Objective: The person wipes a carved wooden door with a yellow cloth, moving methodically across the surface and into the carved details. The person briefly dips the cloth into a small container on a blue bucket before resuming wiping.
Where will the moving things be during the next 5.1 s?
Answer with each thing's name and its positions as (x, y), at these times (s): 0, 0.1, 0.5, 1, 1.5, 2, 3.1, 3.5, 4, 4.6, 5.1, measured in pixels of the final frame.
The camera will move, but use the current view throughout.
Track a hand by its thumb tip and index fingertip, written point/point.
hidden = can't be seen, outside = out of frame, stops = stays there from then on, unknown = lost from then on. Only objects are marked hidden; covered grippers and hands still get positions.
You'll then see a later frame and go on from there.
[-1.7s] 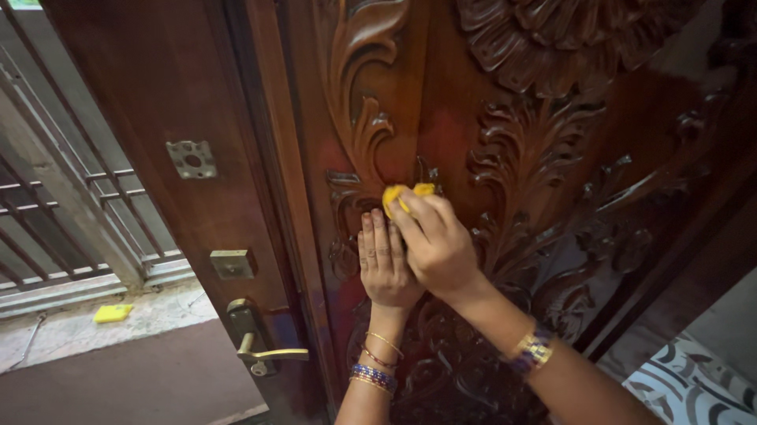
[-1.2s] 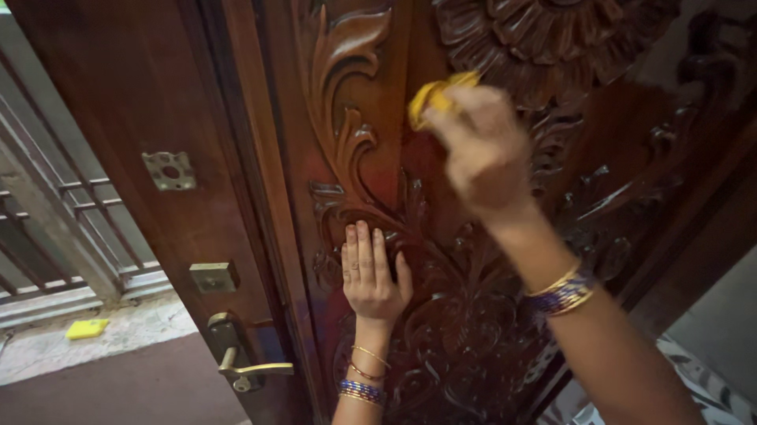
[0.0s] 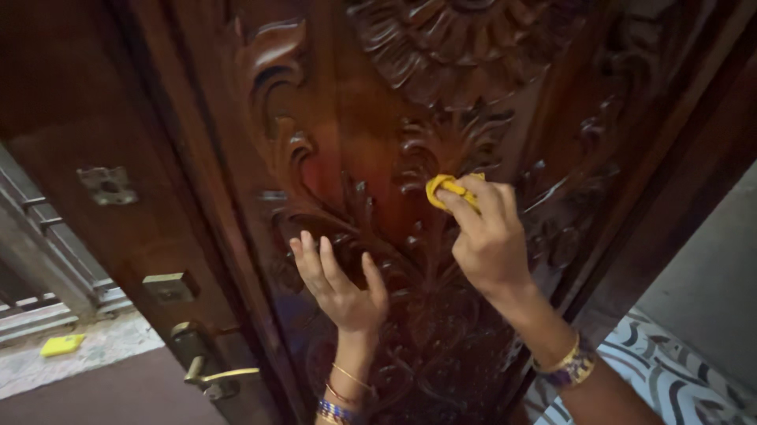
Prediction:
yellow cloth: (451, 191) (472, 170) (500, 176) (514, 164) (540, 158) (520, 164) (624, 106) (622, 160) (690, 80) (649, 207) (627, 226)
left hand: (361, 255)/(322, 239) (405, 258)/(376, 232) (464, 251)/(439, 223) (464, 249)/(439, 220) (464, 251)/(439, 221) (464, 249)/(439, 221) (468, 251)/(443, 222) (504, 248)/(486, 212) stops
right hand: (465, 204)/(443, 185) (483, 186)/(464, 165) (516, 195)/(501, 180) (528, 169)/(520, 162) (537, 177)/(533, 166) (508, 187)/(512, 174) (640, 123)/(623, 117) (626, 181)/(622, 156) (690, 108)/(703, 60) (641, 228)/(648, 200) (632, 235)/(640, 220)

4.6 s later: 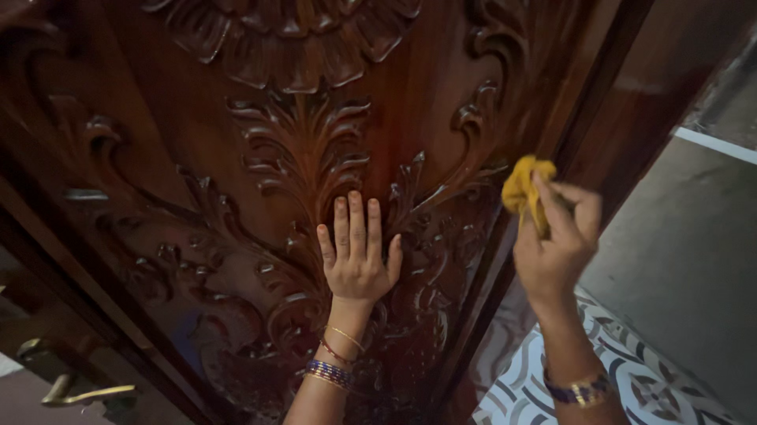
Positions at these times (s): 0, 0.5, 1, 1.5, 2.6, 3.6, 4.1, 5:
yellow cloth: (528, 189) (515, 208) (446, 234) (443, 222) (472, 253) (461, 298) (419, 263) (398, 287)
left hand: (395, 235)/(370, 201) (395, 234)/(370, 199) (396, 236)/(371, 202) (394, 236)/(371, 201) (394, 239)/(373, 205) (389, 262)/(379, 232) (379, 264)/(367, 234) (357, 266)/(356, 239)
right hand: (522, 211)/(526, 182) (519, 218)/(526, 202) (435, 245)/(432, 237) (432, 247)/(437, 225) (467, 281)/(467, 259) (450, 319)/(459, 297) (405, 277)/(411, 255) (397, 300)/(400, 279)

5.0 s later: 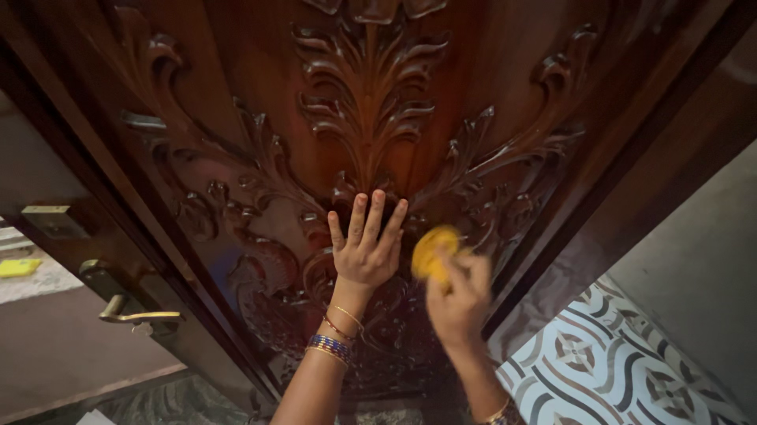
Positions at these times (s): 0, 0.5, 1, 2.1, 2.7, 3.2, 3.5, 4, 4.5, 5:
yellow cloth: (436, 254) (439, 239) (439, 196) (329, 227) (208, 112) (195, 102) (228, 159) (234, 158) (115, 1) (128, 67)
left hand: (397, 227)/(402, 199) (393, 228)/(398, 199) (394, 233)/(385, 205) (326, 256)/(318, 204) (213, 144)/(203, 111) (187, 112)/(189, 105) (223, 160)/(232, 148) (229, 168)/(240, 151) (118, 24)/(125, 6) (110, 99)/(119, 74)
right hand: (433, 266)/(440, 246) (440, 252)/(449, 230) (444, 215)/(445, 192) (332, 248)/(349, 212) (328, 181)/(345, 143) (333, 190)/(359, 152) stops

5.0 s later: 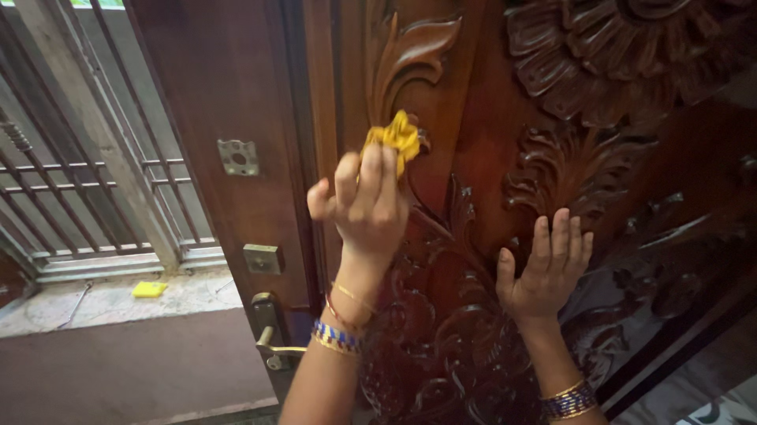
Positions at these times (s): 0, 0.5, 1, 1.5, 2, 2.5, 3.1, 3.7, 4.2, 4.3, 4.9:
yellow cloth: (395, 141) (396, 124) (492, 166) (502, 88) (489, 68) (441, 129) (430, 180) (484, 143) (488, 221) (489, 189) (502, 215)
left hand: (374, 163)/(386, 146) (376, 148)/(388, 135) (509, 170)/(505, 164) (499, 98)/(509, 89) (476, 93)/(484, 73) (429, 146)/(442, 132) (426, 192)/(431, 188) (483, 158)/(480, 147) (494, 238)/(494, 221) (488, 198)/(487, 187) (496, 220)/(496, 212)
right hand: (508, 247)/(543, 218) (507, 248)/(542, 218) (506, 252)/(541, 221) (507, 246)/(544, 216) (508, 247)/(542, 217) (509, 248)/(544, 219) (511, 248)/(548, 219) (511, 246)/(548, 216) (541, 267)/(585, 235) (544, 270)/(594, 244) (549, 271)/(597, 249)

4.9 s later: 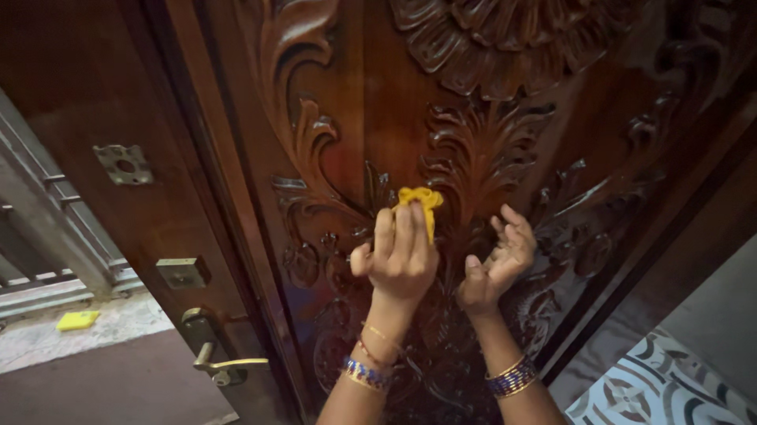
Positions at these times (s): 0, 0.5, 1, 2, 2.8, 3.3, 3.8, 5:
yellow cloth: (419, 205) (446, 224) (466, 288) (412, 112) (343, 10) (349, 105) (265, 111) (357, 153)
left hand: (414, 212)/(414, 203) (452, 242)/(451, 226) (472, 284)/(463, 271) (385, 209)/(361, 166) (375, 213)/(344, 175) (368, 217)/(313, 185) (363, 223)/(316, 190) (355, 225)/(314, 195)
right hand: (471, 254)/(511, 227) (489, 251)/(504, 226) (477, 311)/(482, 260) (423, 139)/(404, 113) (346, 39)/outside (367, 131)/(340, 100) (287, 127)/(263, 112) (367, 166)/(353, 151)

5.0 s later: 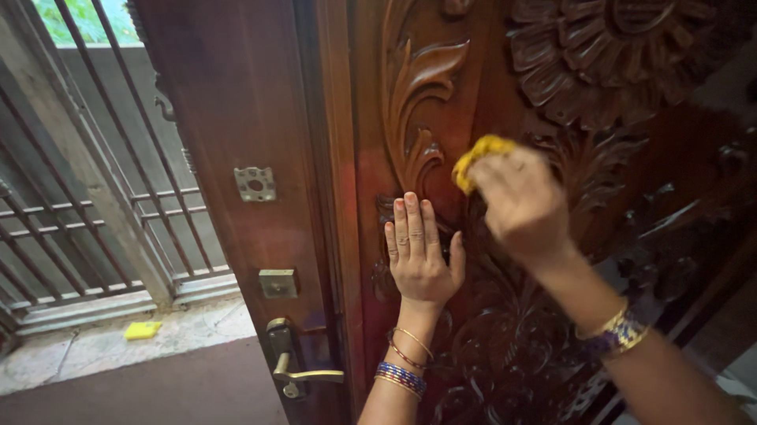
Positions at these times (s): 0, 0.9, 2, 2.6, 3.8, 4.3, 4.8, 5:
yellow cloth: (479, 159) (460, 209) (500, 240) (509, 246) stops
left hand: (453, 231)/(420, 200) (419, 231)/(418, 209) (422, 232)/(436, 204) (428, 225)/(440, 215) (431, 222)/(443, 210) (423, 226)/(441, 210) (432, 222)/(439, 207) (426, 227)/(442, 209)
right hand: (487, 172)/(476, 157) (468, 228)/(459, 213) (517, 257)/(501, 240) (515, 254)/(506, 247) stops

